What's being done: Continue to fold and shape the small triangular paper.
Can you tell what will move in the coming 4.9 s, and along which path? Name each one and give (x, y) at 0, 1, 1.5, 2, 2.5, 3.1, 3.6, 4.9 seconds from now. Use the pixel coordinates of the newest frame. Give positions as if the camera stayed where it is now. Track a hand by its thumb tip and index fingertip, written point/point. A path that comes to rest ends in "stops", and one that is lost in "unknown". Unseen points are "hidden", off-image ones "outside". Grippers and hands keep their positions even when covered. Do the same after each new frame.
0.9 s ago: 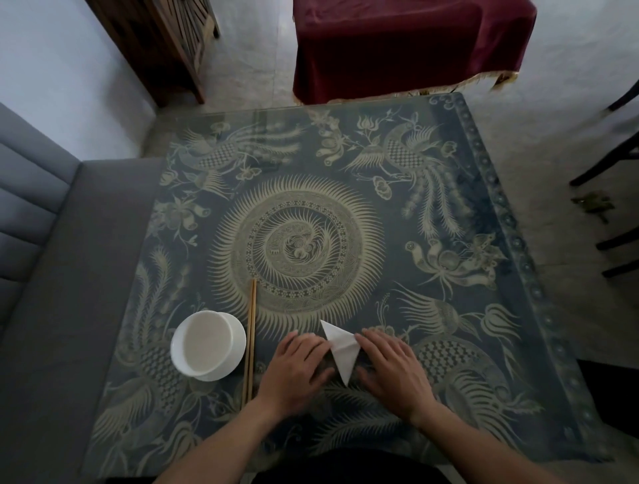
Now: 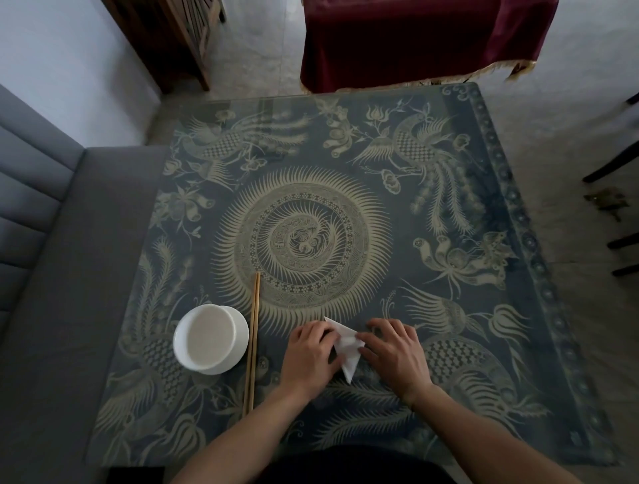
white folded triangular paper: (346, 346) (348, 346) (338, 352) (325, 346) (320, 345) (324, 347) (329, 346) (321, 344)
left hand: (345, 355)/(336, 338) (343, 346)/(342, 344) (333, 340)/(333, 339) (316, 349)/(316, 325) (311, 345)/(310, 332) (313, 373)/(318, 337) (313, 379)/(318, 339) (310, 377)/(315, 345)
right hand: (364, 352)/(363, 338) (361, 352)/(367, 351) (346, 350)/(350, 352) (337, 344)/(344, 353) (335, 343)/(351, 347) (328, 380)/(333, 339) (355, 378)/(353, 347) (334, 378)/(333, 337)

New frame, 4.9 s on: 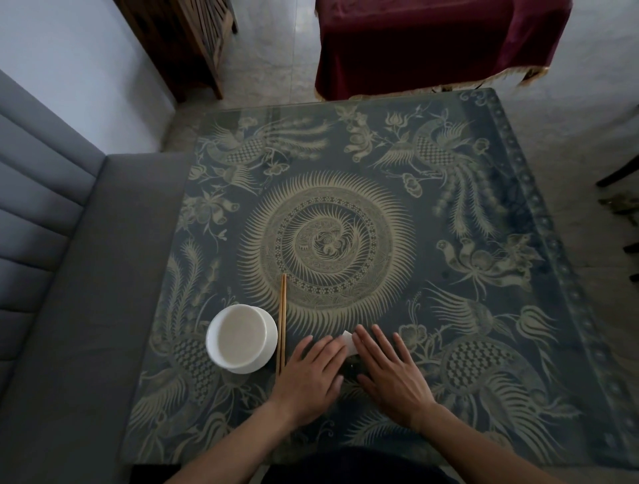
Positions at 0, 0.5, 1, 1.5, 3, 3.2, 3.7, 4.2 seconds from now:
white folded triangular paper: (348, 343) (357, 345) (350, 346) (345, 346) (319, 341) (313, 337) (304, 330) (302, 330)
left hand: (340, 376)/(343, 345) (345, 378)/(349, 339) (337, 347)/(328, 332) (341, 346)/(331, 335) (314, 339)/(312, 340) (306, 338)/(305, 336) (301, 337)/(298, 324) (303, 340)/(299, 327)
right hand: (363, 377)/(360, 337) (383, 385)/(380, 350) (359, 349)/(363, 330) (353, 347)/(359, 339) (330, 340)/(333, 345) (324, 339)/(329, 346) (316, 330)/(322, 338) (313, 327)/(322, 335)

